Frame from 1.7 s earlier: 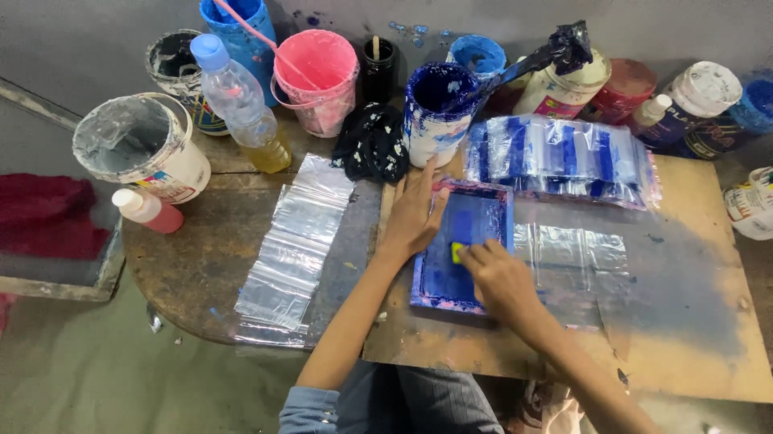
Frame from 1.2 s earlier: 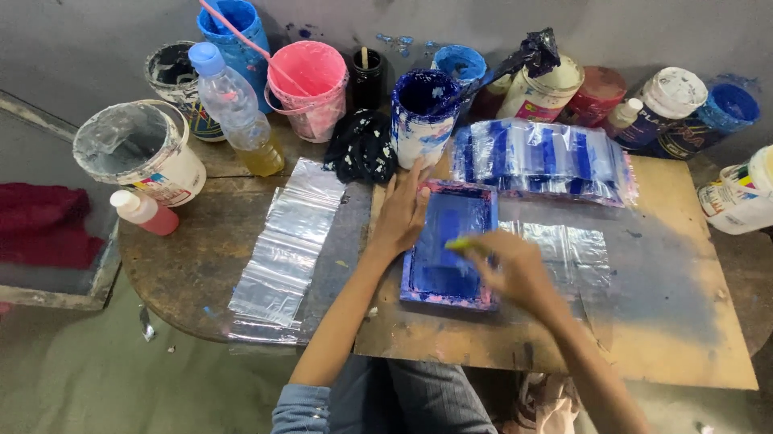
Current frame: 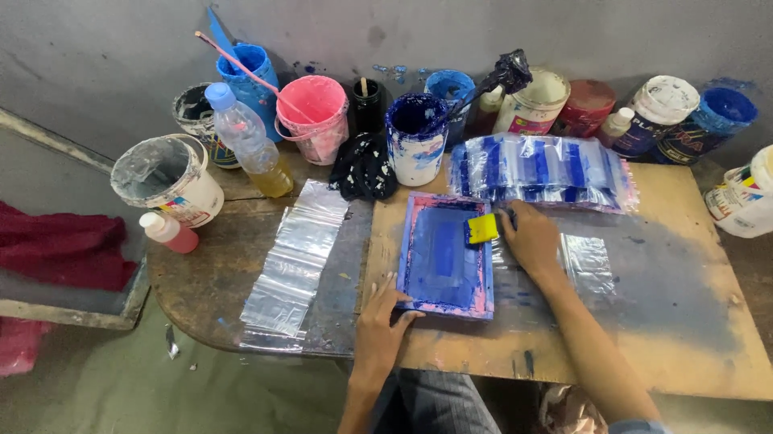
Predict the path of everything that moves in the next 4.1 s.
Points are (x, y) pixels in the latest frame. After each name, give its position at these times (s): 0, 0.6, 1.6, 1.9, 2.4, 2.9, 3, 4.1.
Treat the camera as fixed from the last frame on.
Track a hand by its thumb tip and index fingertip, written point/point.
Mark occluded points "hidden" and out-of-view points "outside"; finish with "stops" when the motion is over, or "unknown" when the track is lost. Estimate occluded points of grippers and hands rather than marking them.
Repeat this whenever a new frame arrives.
small yellow squeegee: (482, 228) (463, 222) (431, 226) (504, 230) (436, 208) (393, 203) (390, 203) (495, 232)
blue screen printing frame: (446, 256) (427, 252) (396, 263) (466, 260) (405, 248) (364, 248) (362, 248) (458, 262)
strip of clear plastic bags: (525, 268) (520, 266) (500, 263) (525, 270) (518, 262) (517, 257) (519, 258) (530, 265)
left hand: (422, 313)/(409, 303) (400, 317)/(380, 288) (371, 341)/(360, 327) (441, 329)/(429, 317) (388, 327)/(374, 309) (353, 331)/(338, 316) (352, 331)/(335, 317) (432, 334)/(419, 319)
right hand: (501, 213)/(509, 208) (501, 213)/(509, 208) (485, 222)/(481, 210) (521, 194)/(516, 220) (536, 238)/(553, 223) (572, 249)/(592, 219) (561, 237)/(578, 208) (523, 192)/(501, 192)

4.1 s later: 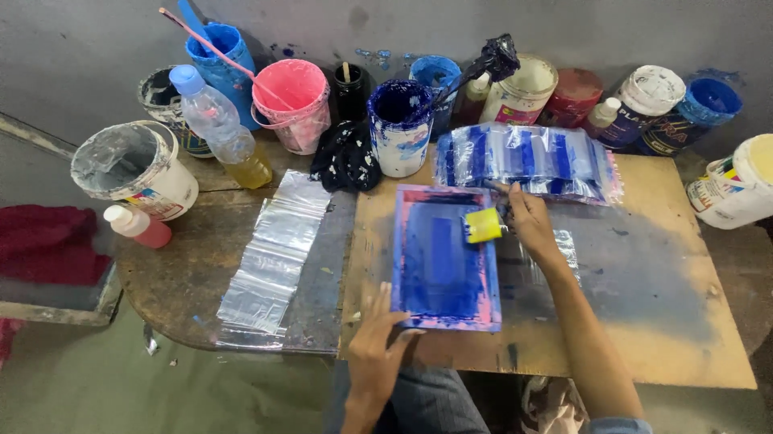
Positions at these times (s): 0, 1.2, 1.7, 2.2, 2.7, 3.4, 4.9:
blue screen printing frame: (446, 257) (463, 257) stops
long ink spatula with black wrapped handle: (466, 76) (466, 76) (466, 76) (466, 76) (465, 79) (448, 72) (541, 33)
left hand: (419, 331)/(406, 315) (442, 324)/(428, 311) (444, 332)/(412, 283) (417, 213)/(365, 160) (421, 157)/(356, 118) (426, 166)/(371, 120) (421, 160)/(363, 120)
right hand: (512, 185)/(490, 185) (511, 190)/(492, 194) (509, 191)/(498, 204) (501, 147)/(512, 124) (474, 56)/(493, 30) (464, 48)/(469, 9) outside

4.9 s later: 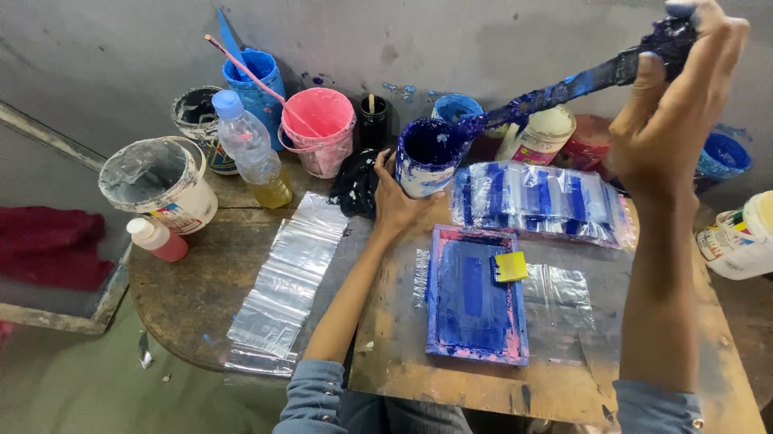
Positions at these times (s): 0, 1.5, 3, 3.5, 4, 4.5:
long ink spatula with black wrapped handle: (574, 87) (569, 100) (588, 100) (634, 116) (633, 217) (618, 240)
right hand: (642, 61)/(704, 23) (667, 71)/(683, 47) (724, 105)/(716, 92) outside/(759, 139) outside/(752, 218) (749, 246)/(742, 226)

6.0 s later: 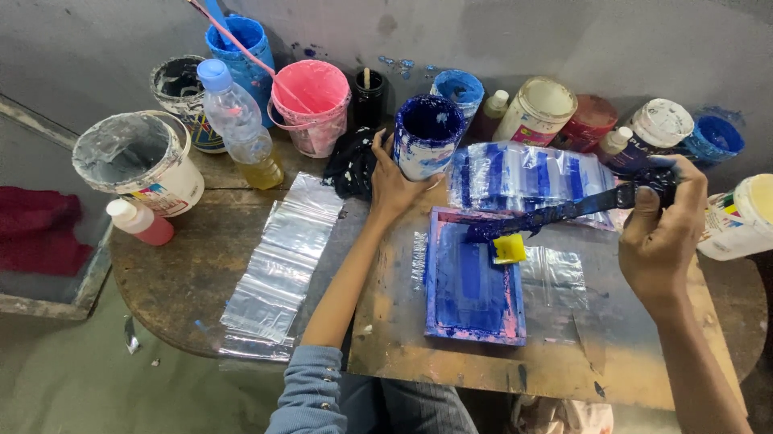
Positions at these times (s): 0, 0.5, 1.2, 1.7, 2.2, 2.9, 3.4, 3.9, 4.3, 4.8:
long ink spatula with black wrapped handle: (574, 210) (579, 205) hidden hidden (660, 179) (571, 76) (475, 77) (444, 86) (445, 88) (480, 96)

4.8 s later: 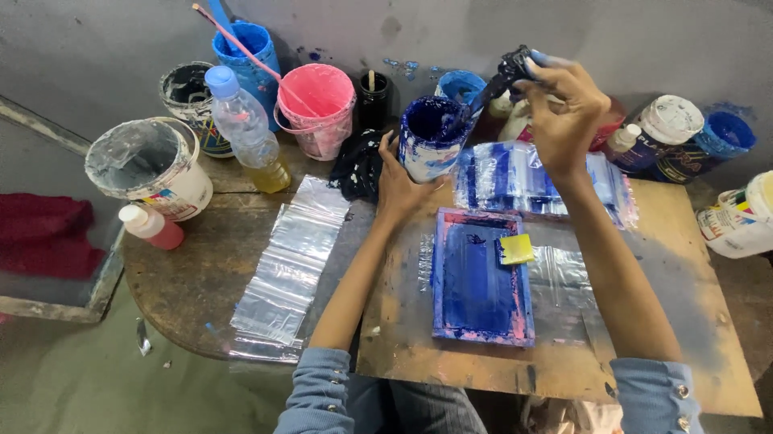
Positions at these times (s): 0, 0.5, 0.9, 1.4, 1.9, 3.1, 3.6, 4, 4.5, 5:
small yellow squeegee: (516, 250) (516, 250) (516, 250) (512, 248) (513, 248) (490, 227) (475, 227) (472, 231) (473, 238) (475, 249)
left hand: (447, 176)/(390, 131) (401, 153)/(394, 153) (388, 171)/(407, 137) (370, 147)/(375, 133) (376, 177)/(379, 176) (461, 303)/(458, 216) (456, 266)/(451, 216) (445, 249)/(451, 214) stops
right hand: (523, 77)/(527, 65) (530, 206)/(538, 184) (522, 231)/(533, 217) (514, 242)/(533, 216) (510, 245)/(531, 215) (496, 231)/(493, 225) (484, 227)/(482, 227) (483, 234)/(476, 234) (489, 245)/(479, 244) (492, 254)/(483, 254)

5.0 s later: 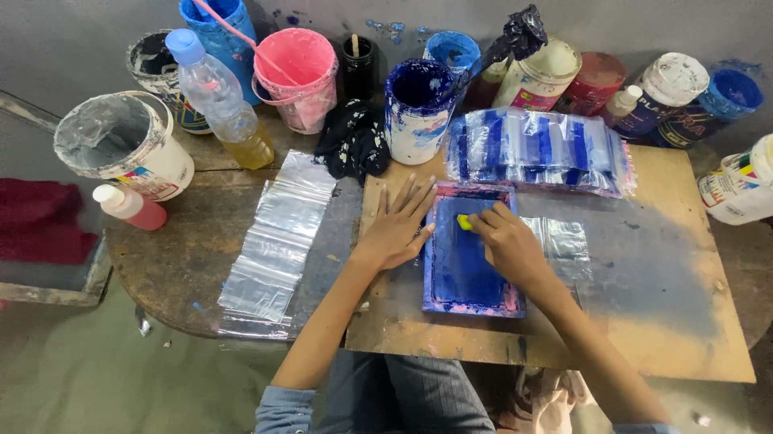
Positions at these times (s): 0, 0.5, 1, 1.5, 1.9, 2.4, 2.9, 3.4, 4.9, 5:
small yellow squeegee: (465, 222) (467, 231) (467, 246) (469, 261) (469, 272) (477, 253) (485, 199) (471, 196) (468, 262) (469, 267)
right hand: (483, 227)/(474, 227) (485, 237)/(475, 235) (488, 254)/(477, 251) (488, 271)/(476, 265) (491, 284)/(477, 276) (486, 266)/(479, 255) (489, 198)/(483, 191) (476, 198)/(474, 194) (486, 268)/(477, 270) (488, 272)/(478, 273)

